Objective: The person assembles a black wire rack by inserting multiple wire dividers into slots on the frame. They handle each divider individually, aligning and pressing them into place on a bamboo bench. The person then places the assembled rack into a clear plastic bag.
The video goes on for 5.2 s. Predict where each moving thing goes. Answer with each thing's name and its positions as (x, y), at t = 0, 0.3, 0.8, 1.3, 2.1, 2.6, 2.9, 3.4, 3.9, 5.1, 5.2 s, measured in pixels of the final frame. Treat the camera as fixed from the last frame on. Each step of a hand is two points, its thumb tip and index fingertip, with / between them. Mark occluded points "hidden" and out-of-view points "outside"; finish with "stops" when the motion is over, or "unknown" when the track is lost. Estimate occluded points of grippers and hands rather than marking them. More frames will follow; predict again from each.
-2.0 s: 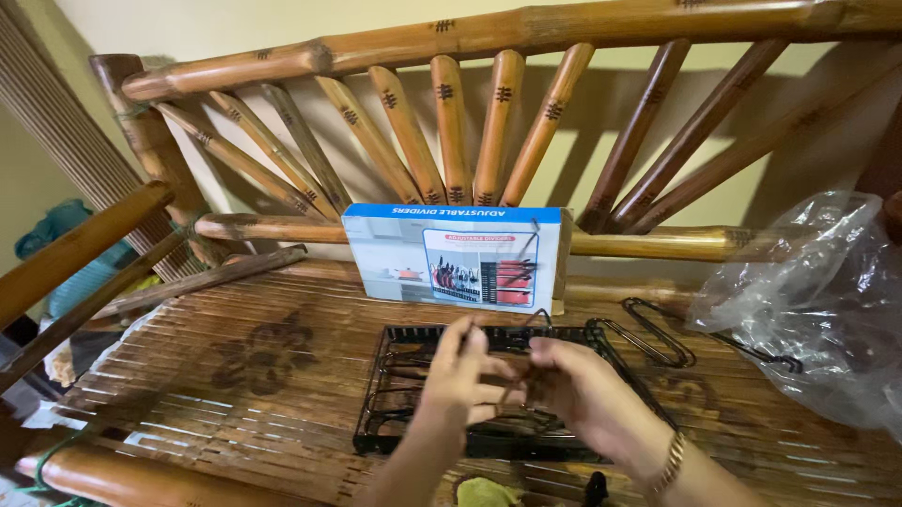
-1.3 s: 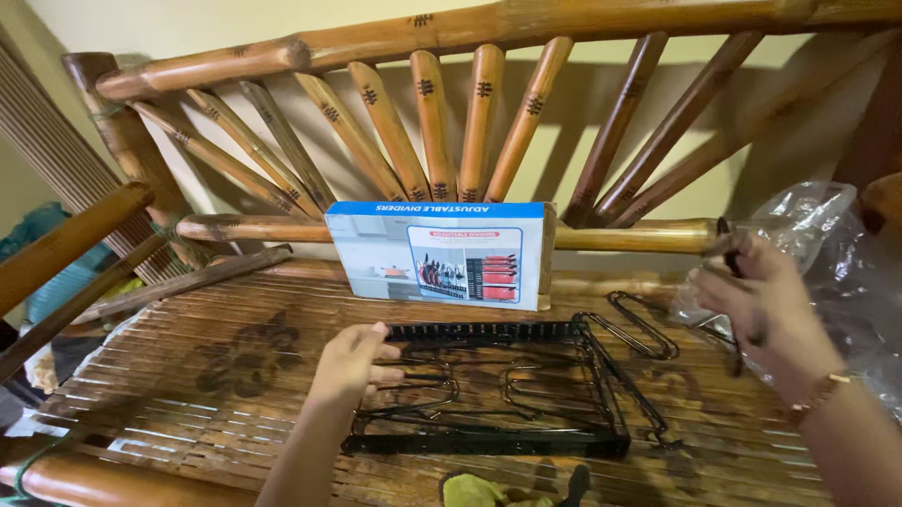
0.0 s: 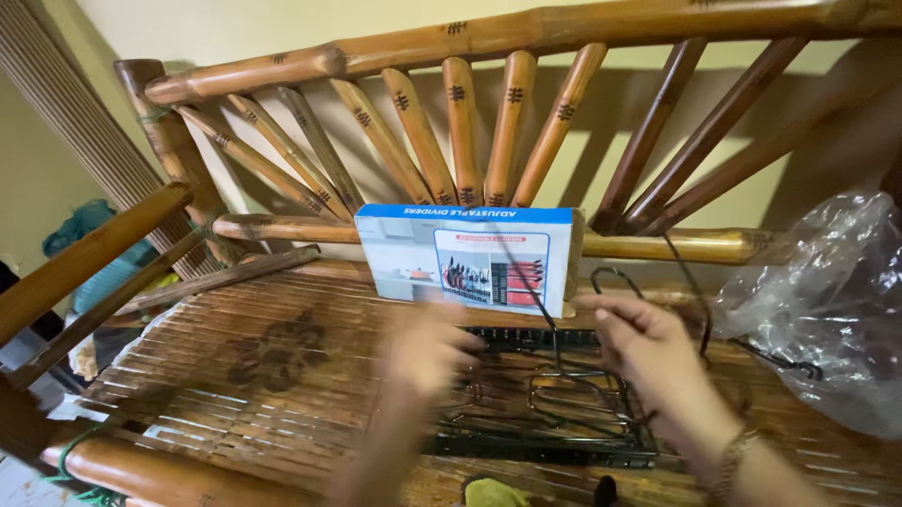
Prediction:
black wire rack frame: (519, 394) (519, 394) (519, 394) (519, 394) (519, 394) (519, 394) (519, 394) (519, 394) (513, 382) (514, 362) (513, 365)
black wire divider: (613, 310) (527, 337) (536, 370) (421, 376) (480, 404) (470, 400) (464, 398) (470, 392) (473, 389) (475, 368) (472, 368)
left hand: (435, 308)/(446, 312) (511, 331)/(529, 345) (504, 341)/(510, 359) (377, 315)/(386, 338) (399, 347)/(394, 360) (402, 359)/(399, 363) (398, 382)/(393, 400) (400, 381)/(378, 398) (375, 370)/(380, 404) (515, 374)/(497, 381) (509, 367)/(492, 380)
right hand: (597, 319)/(576, 308) (550, 368)/(535, 352) (537, 375)/(535, 336) (571, 425)/(584, 414) (537, 427)/(560, 438) (510, 423)/(531, 428) (512, 445)/(524, 432) (523, 449)/(544, 434) (540, 423)/(553, 419) (554, 380)/(565, 373) (580, 377)/(585, 371)

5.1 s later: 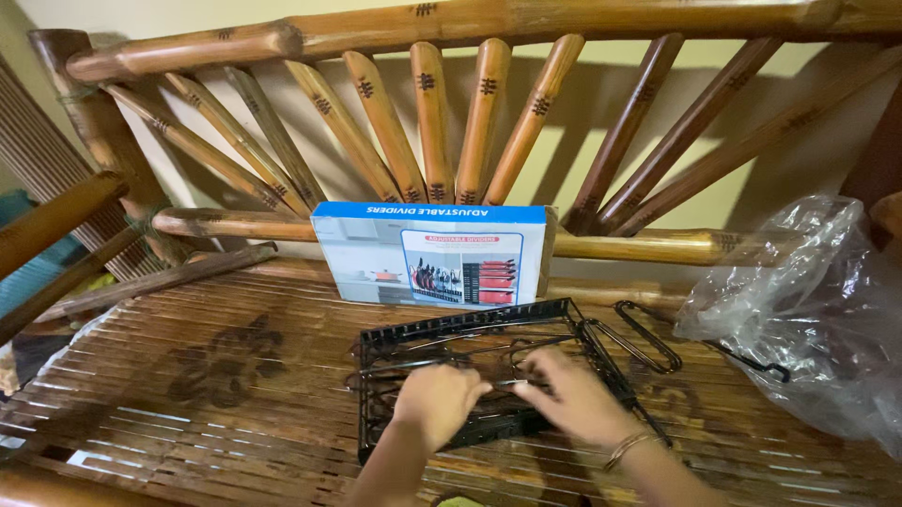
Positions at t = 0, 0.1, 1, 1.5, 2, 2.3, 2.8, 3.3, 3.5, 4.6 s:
black wire rack frame: (488, 376) (486, 378) (483, 369) (489, 365) (478, 370) (467, 366) (473, 372) (484, 392) (500, 428) (500, 428)
black wire divider: (444, 377) (440, 379) (433, 376) (440, 374) (431, 377) (424, 376) hidden hidden hidden hidden
black wire divider: (650, 342) (650, 342) (650, 342) (650, 342) (650, 342) (650, 342) (650, 342) (659, 375) (657, 366) (534, 277)
left hand: (487, 384)/(468, 392) (481, 376)/(462, 390) (478, 409)/(459, 418) (377, 357)/(347, 356) (423, 381)/(403, 356) (426, 365)/(381, 339) (508, 404)/(491, 367) (528, 417)/(513, 365) (540, 375)/(518, 335) (413, 282)/(431, 262)
right hand: (528, 387)/(539, 377) (554, 380)/(559, 373) (569, 405)/(571, 407) (547, 414)/(563, 407) (535, 419)/(553, 413) (528, 417)/(543, 408) (572, 379)/(576, 380) (634, 411)/(648, 410) (663, 360)/(664, 369) (546, 454)/(566, 441)

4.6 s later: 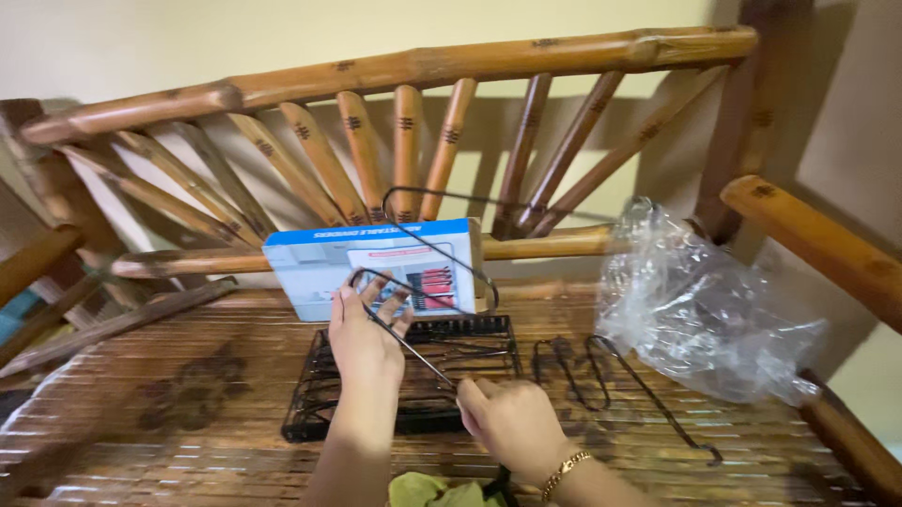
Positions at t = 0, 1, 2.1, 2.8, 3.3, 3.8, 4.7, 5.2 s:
black wire divider: (437, 275) (475, 321) (441, 332) (417, 297) (422, 308) (442, 275) (370, 297) (418, 314)
olive green cloth: (444, 491) (452, 301) (488, 304) (537, 335) (565, 309) (462, 373) (457, 464) (448, 456)
left hand: (343, 289)/(360, 273) (444, 286)/(459, 294) (406, 283)/(424, 287) (301, 283)/(322, 278) (340, 307)/(345, 336) (362, 295)/(363, 332) (292, 281)/(292, 311) (384, 283)/(361, 311)
right hand: (461, 416)/(476, 403) (459, 330)/(466, 267) (469, 341)/(444, 292) (513, 319)/(512, 300) (541, 285)/(555, 268) (471, 349)/(489, 315) (457, 435)/(461, 369) (494, 326)/(497, 310)

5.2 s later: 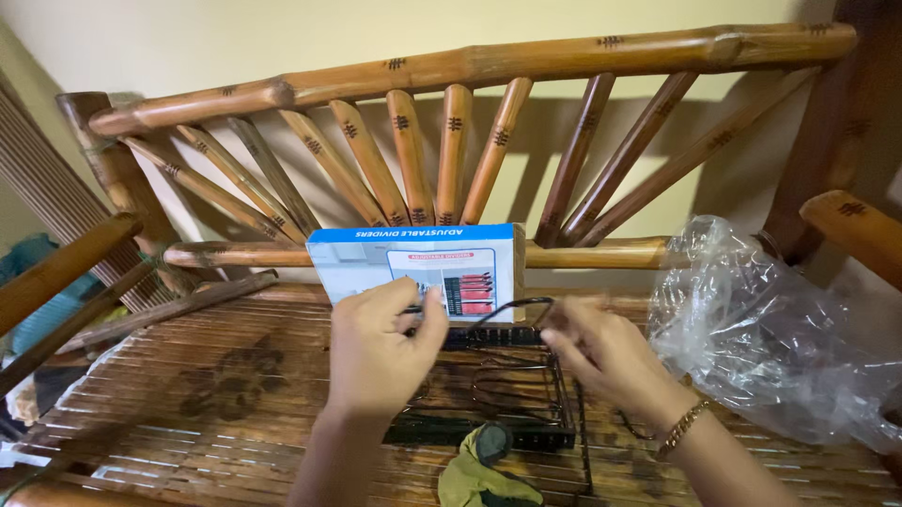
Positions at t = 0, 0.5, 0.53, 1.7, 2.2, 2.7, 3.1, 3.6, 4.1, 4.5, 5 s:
black wire divider: (472, 324) (494, 351) (493, 351) (472, 381) (472, 388) (470, 392) (474, 394) (470, 394) (452, 382) stops
left hand: (442, 291)/(416, 319) (496, 315)/(473, 317) (499, 315)/(474, 310) (434, 400)/(416, 384) (405, 386)/(397, 399) (439, 422)/(418, 408) (434, 455)/(427, 412) (448, 468)/(439, 445) (428, 420)/(438, 409) (395, 446)/(402, 419) (388, 446)/(407, 416)
right hand: (548, 340)/(550, 322) (550, 349)/(552, 342) (554, 348)/(553, 348) (511, 405)/(532, 367) (526, 379)/(549, 372) (518, 369)/(532, 376) (522, 383)/(538, 379) (520, 381)/(537, 375) (458, 410)/(464, 389) (461, 401)/(474, 401) (459, 408)/(479, 401)

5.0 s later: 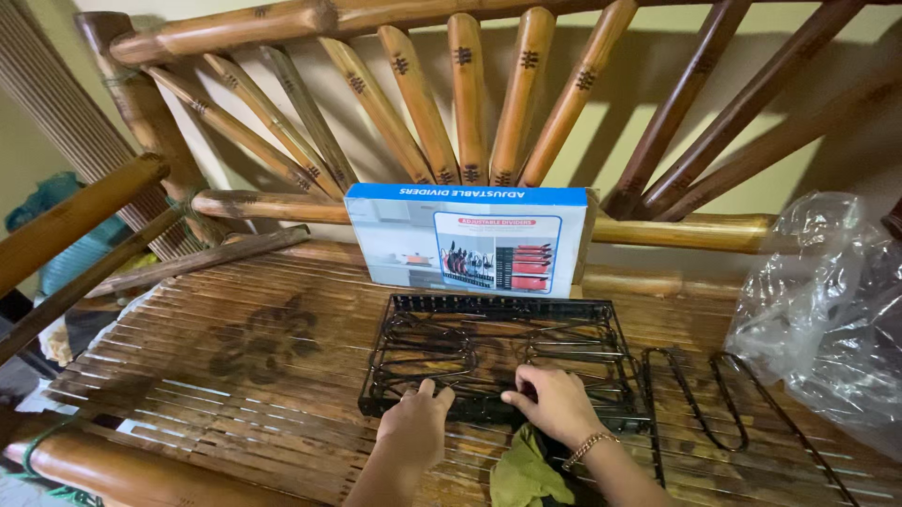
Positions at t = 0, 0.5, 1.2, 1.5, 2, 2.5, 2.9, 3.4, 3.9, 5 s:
black wire rack frame: (503, 361) (503, 361) (501, 380) (503, 370) (503, 370) (498, 369) (483, 377) (497, 384) stops
black wire divider: (716, 406) (716, 406) (714, 427) (717, 423) (703, 305) (323, 290) (388, 290) (415, 276) (666, 353) (706, 388)
olive green cloth: (528, 472) (528, 472) (528, 472) (528, 472) (528, 472) (528, 472) (528, 472) (554, 444) (662, 284) (712, 307)
left hand: (425, 436)/(447, 403) (431, 433)/(446, 402) (498, 462)/(496, 399) (539, 417)/(518, 369) (574, 338)/(551, 318) (326, 269)/(340, 246) (362, 281)/(377, 258) (429, 283)/(442, 293) (614, 325)/(601, 342) (591, 365)/(557, 378)
right hand: (505, 400)/(527, 394) (510, 391)/(529, 383) (712, 476)/(716, 446) (741, 465)/(736, 447) (655, 390)/(669, 368) (599, 436)/(614, 374) (602, 419)/(584, 382) (529, 494)/(516, 471) (689, 287)/(706, 240) (739, 297)/(744, 278)

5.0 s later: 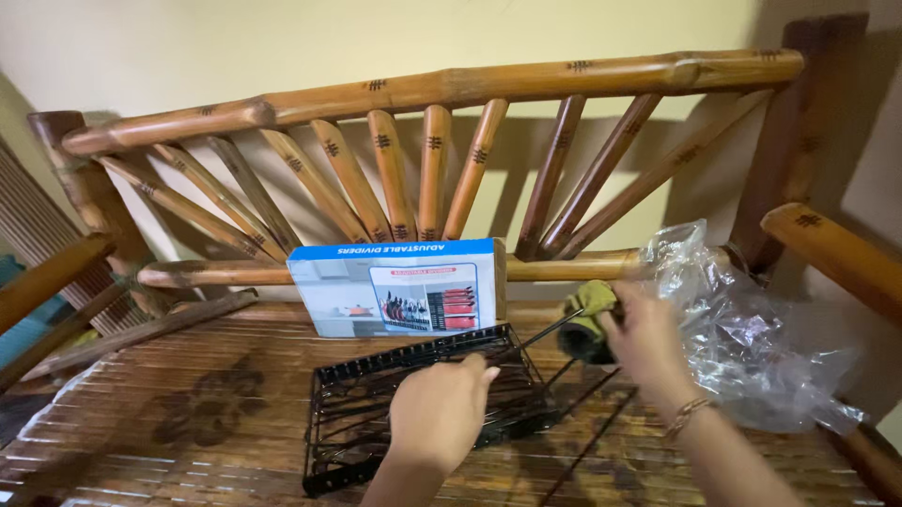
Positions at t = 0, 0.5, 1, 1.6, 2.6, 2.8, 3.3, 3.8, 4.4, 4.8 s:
black wire divider: (564, 373) (546, 328) (510, 364) (424, 295) (396, 311) (444, 367) (451, 390) (456, 387) (438, 397) (443, 403)
olive green cloth: (589, 318) (509, 349) (578, 361) (498, 410) hidden hidden hidden hidden hidden hidden
left hand: (491, 371)/(470, 386) (463, 350)/(455, 369) (426, 366)/(412, 384) (353, 340)/(358, 349) (337, 338)/(344, 351) (364, 371)/(347, 391) (384, 353)/(368, 359) (386, 386)/(376, 349) (390, 383)/(382, 355) (396, 379)/(378, 347)
right hand: (600, 307)/(602, 293) (509, 334)/(522, 344) (591, 345)/(590, 320) (504, 398)/(527, 398) (520, 340)/(548, 286) (503, 421)/(489, 313) (511, 442)/(478, 404) (522, 396)/(512, 367) (498, 402)/(490, 373) (494, 430)/(487, 378)

